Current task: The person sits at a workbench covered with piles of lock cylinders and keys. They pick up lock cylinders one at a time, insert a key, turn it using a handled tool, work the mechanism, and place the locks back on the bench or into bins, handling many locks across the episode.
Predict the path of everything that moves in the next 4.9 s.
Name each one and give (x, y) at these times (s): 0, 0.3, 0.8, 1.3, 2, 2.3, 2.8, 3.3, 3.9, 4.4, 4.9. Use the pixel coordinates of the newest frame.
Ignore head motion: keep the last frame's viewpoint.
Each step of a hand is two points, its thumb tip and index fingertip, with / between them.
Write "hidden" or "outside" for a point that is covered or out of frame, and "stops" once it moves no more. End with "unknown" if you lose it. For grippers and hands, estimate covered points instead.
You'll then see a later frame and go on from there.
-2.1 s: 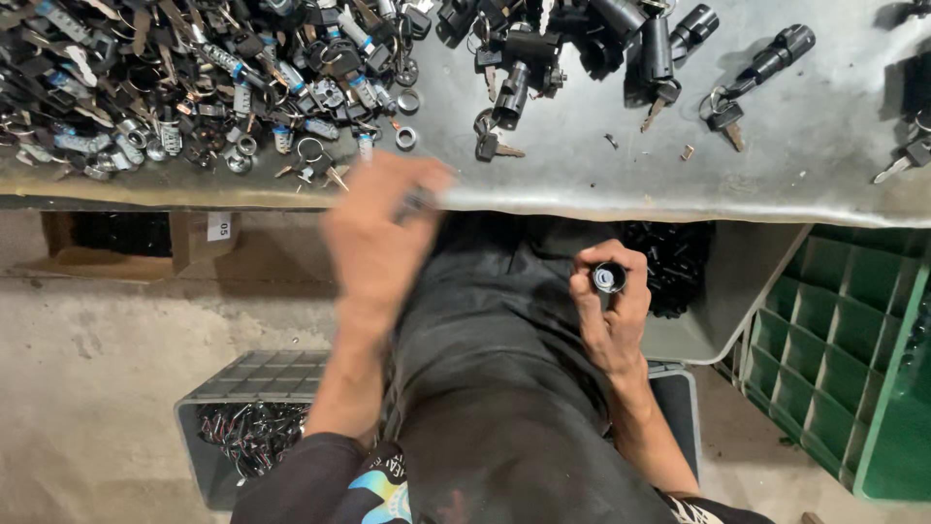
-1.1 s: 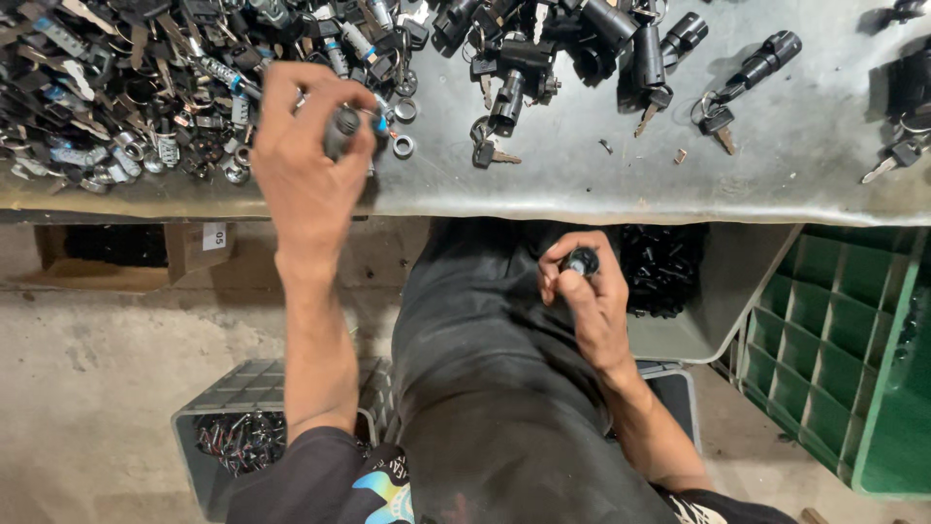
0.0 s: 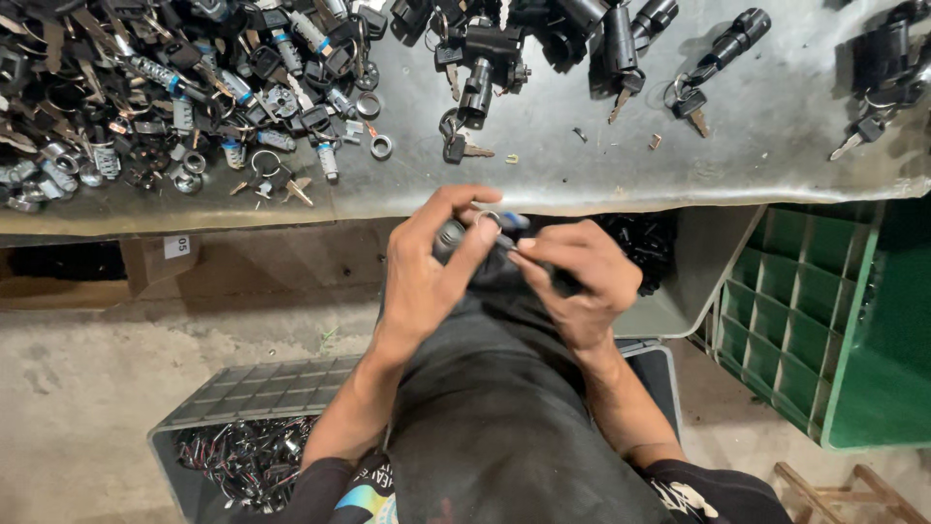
grey-handled screwdriver: (449, 239) (459, 266) (483, 273) (485, 270) (506, 292) (505, 307) (317, 258) (462, 305) (448, 290) (439, 284) (497, 263)
black lock housing: (564, 277) (579, 261) (590, 233) (595, 248) (597, 260) (572, 267) (536, 304) (536, 329) (530, 326) (530, 333) (530, 340)
blue-banded lock core with keys: (503, 233) (505, 254) (525, 262) (528, 284) (544, 305) (532, 306) hidden hidden hidden hidden hidden
left hand: (488, 227)/(489, 198) (511, 267)/(504, 232) (531, 261)/(519, 243) (537, 263)/(524, 253) (552, 279)/(537, 276) (548, 285)/(531, 274) (234, 243)/(322, 252) (412, 308)/(481, 326) (422, 303)/(482, 312) (438, 301)/(482, 304) (528, 262)/(510, 300)
right hand: (515, 251)/(531, 241) (520, 262)/(538, 245) (654, 218)/(613, 209) (651, 251)/(610, 240) (624, 268)/(595, 249) (603, 272)/(572, 253) (534, 336)/(514, 280) (529, 357)/(528, 308) (522, 344)/(531, 302) (532, 355)/(508, 316) (509, 355)/(497, 319)

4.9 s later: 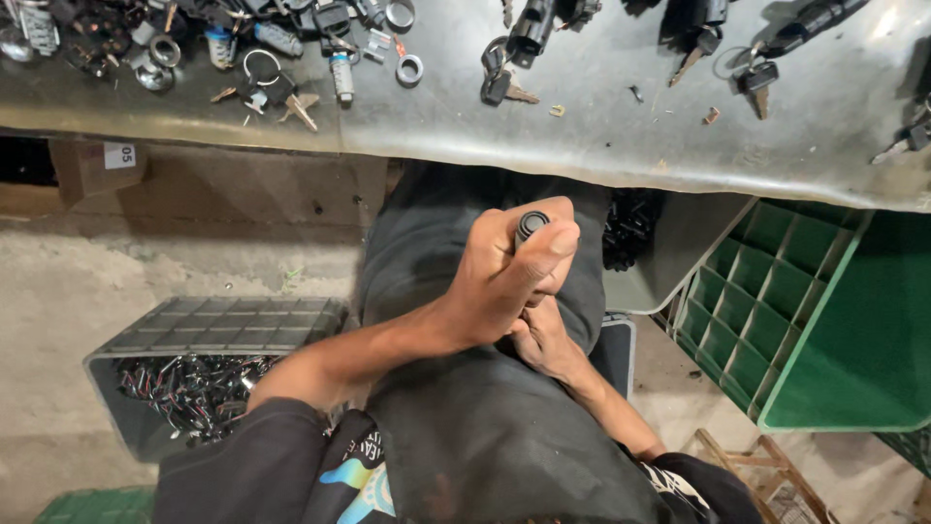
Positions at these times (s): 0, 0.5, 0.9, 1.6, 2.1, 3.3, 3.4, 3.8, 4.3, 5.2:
grey-handled screwdriver: (532, 229) (403, 281) (501, 268) (526, 266) outside (496, 31) (484, 43) (436, 49) (384, 199) (438, 243)
black lock housing: (535, 311) (533, 317) (614, 259) (690, 256) (678, 229) (599, 78) (588, 55) (631, 62) (670, 114) hidden
blue-banded lock core with keys: hidden hidden hidden (596, 268) outside hidden hidden hidden hidden hidden
black ignition lock with keys: outside outside outside outside outside (516, 2) (518, 23) (519, 1) (479, 152) (532, 213)
left hand: (572, 233)/(539, 271) (386, 310)/(451, 296) (545, 266)/(531, 252) (572, 281)/(571, 263) outside (508, 57)/outside (518, 58)/outside (534, 21)/outside (472, 161)/(461, 114) (520, 229)/(512, 178)
right hand: (505, 321)/(494, 283) (535, 343)/(507, 305) (654, 269)/(597, 242) (734, 285)/(692, 244) (675, 211)/(676, 198) (587, 67)/(601, 16) (580, 81)/(610, 23) (603, 76)/(645, 37) (646, 126)/(685, 91) (816, 131)/(929, 85)

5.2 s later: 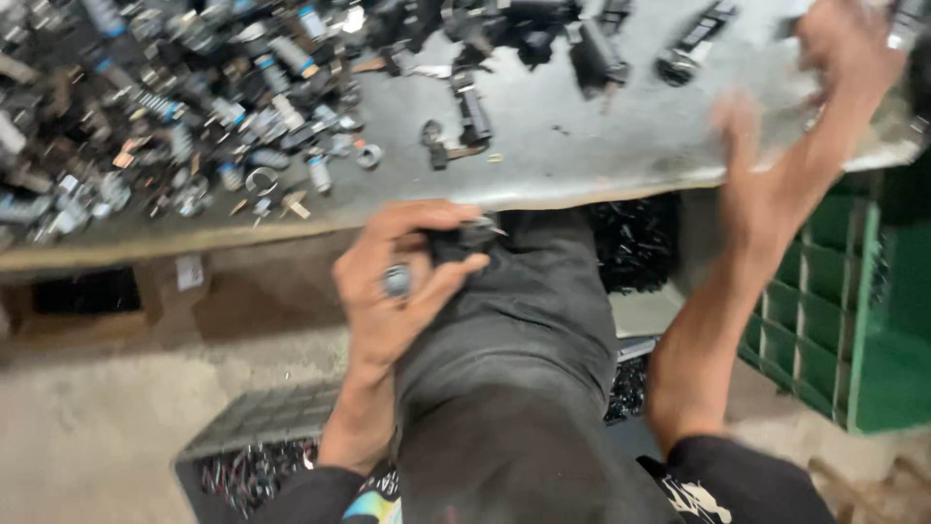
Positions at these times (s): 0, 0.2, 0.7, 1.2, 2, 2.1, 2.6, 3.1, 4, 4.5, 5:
grey-handled screwdriver: (396, 279) (450, 285) (331, 294) (416, 313) (429, 321) (434, 311) (394, 317) (446, 319) (462, 338) (432, 278) (443, 302)
black ignition lock with keys: (463, 239) (517, 261) (508, 290) (516, 316) (529, 329) (531, 330) (538, 338) (558, 348) (553, 316) (545, 339) (575, 332)
left hand: (467, 256)/(443, 215) (526, 284)/(502, 241) (254, 313)/(359, 295) (374, 333)/(457, 327) (416, 351)/(476, 316) (427, 331)/(483, 308) (400, 347)/(448, 315) (424, 344)/(489, 321) (441, 352)/(500, 345) (393, 261)/(458, 299) (400, 308)/(481, 322)
right hand: (717, 115)/(789, 55) (527, 324)/(548, 196) (509, 316)/(497, 280) (505, 321)/(501, 295) (513, 340)/(511, 305) (509, 327)/(504, 317) (554, 361)/(524, 335) (563, 374)/(528, 335) (560, 334)/(541, 311) (546, 369)/(537, 326) (570, 362)/(558, 333)

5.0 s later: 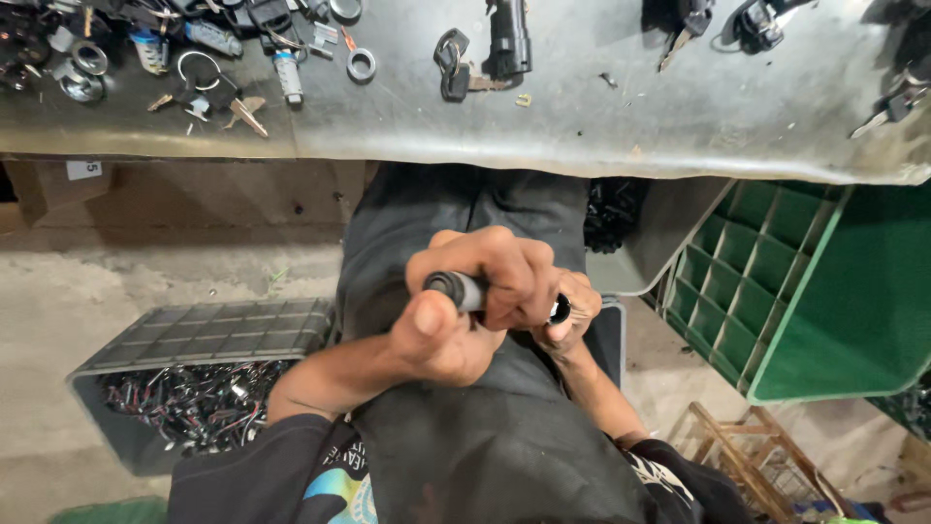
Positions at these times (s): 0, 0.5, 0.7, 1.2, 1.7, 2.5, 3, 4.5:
grey-handled screwdriver: (457, 291) (457, 303) (488, 282) (472, 294) (452, 309) (352, 382) (496, 259) (541, 275)
black ignition lock with keys: (559, 307) (562, 295) (550, 299) (525, 307) (537, 297) (564, 275) (578, 237) (654, 361)
left hand: (412, 305)/(491, 312) (426, 322)/(506, 318) (456, 286)/(501, 311) (521, 241)/(512, 288) (417, 323)/(475, 337) (403, 417)/(416, 356) (531, 252)/(526, 231) (567, 269)/(574, 263)
right hand: (549, 338)/(534, 300) (502, 355)/(498, 296) (519, 341)/(514, 292) (519, 322)/(511, 284) (521, 315)/(518, 283) (588, 278)/(543, 287) (608, 201)/(596, 216) (668, 334)/(665, 330)

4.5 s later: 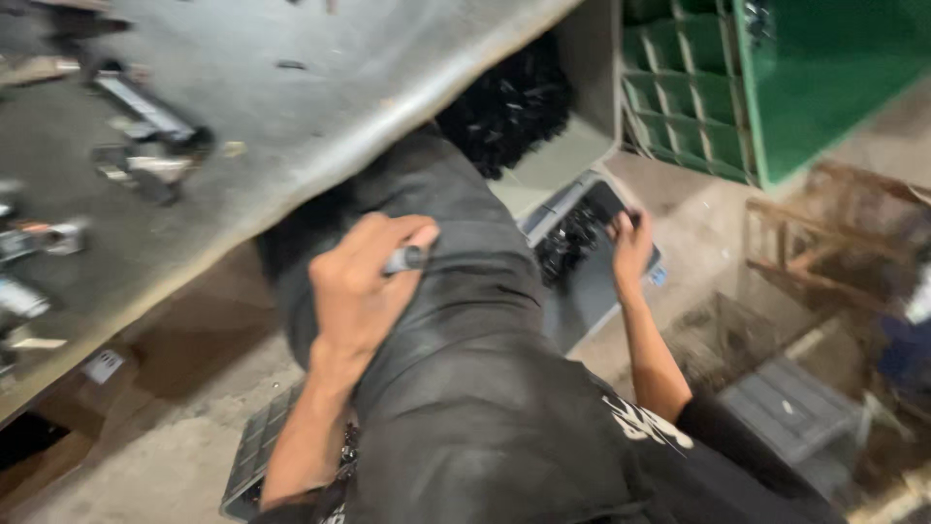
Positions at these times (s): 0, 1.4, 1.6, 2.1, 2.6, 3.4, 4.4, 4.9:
grey-handled screwdriver: (406, 259) (313, 291) (265, 294) (228, 277) (183, 256) (165, 386) (246, 382) (295, 354)
black ignition lock with keys: hidden outside outside outside (229, 191) (396, 257) (414, 267) (435, 265)
left hand: (429, 235)/(427, 227) (347, 238)/(327, 231) (292, 237)/(270, 231) (268, 19)/outside (267, 221)/(177, 171) (46, 411)/(160, 357) (155, 461)/(312, 360) (222, 391)/(338, 342)
right hand: (624, 188)/(622, 184) outside outside outside outside (389, 282)/(367, 252) (404, 270)/(381, 262) (418, 297)/(424, 299)

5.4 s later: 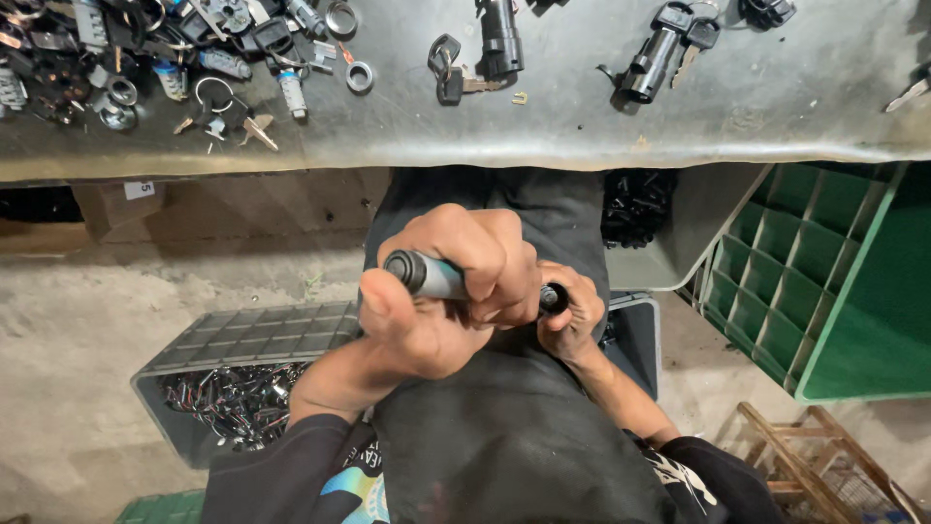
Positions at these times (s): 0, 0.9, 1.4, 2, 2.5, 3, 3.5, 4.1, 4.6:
grey-handled screwdriver: (429, 275) (486, 279) (354, 316) (273, 311) (370, 231) (358, 226) (380, 178) (504, 230) (487, 203)
black ignition lock with keys: (553, 298) (551, 297) (550, 297) (555, 230) outside outside outside (569, 211) (658, 232)
left hand: (366, 290)/(477, 292) (478, 282)/(522, 303) (423, 280)/(448, 315) (378, 306)/(372, 296) (433, 208)/(417, 214) (409, 204)/(403, 216) (425, 168)/(418, 171) (554, 240)/(548, 182) (539, 198)/(534, 179)
right hand: (557, 322)/(536, 278) (562, 311)/(550, 262) (553, 324)/(538, 275) (569, 242)/(537, 209) outside unknown

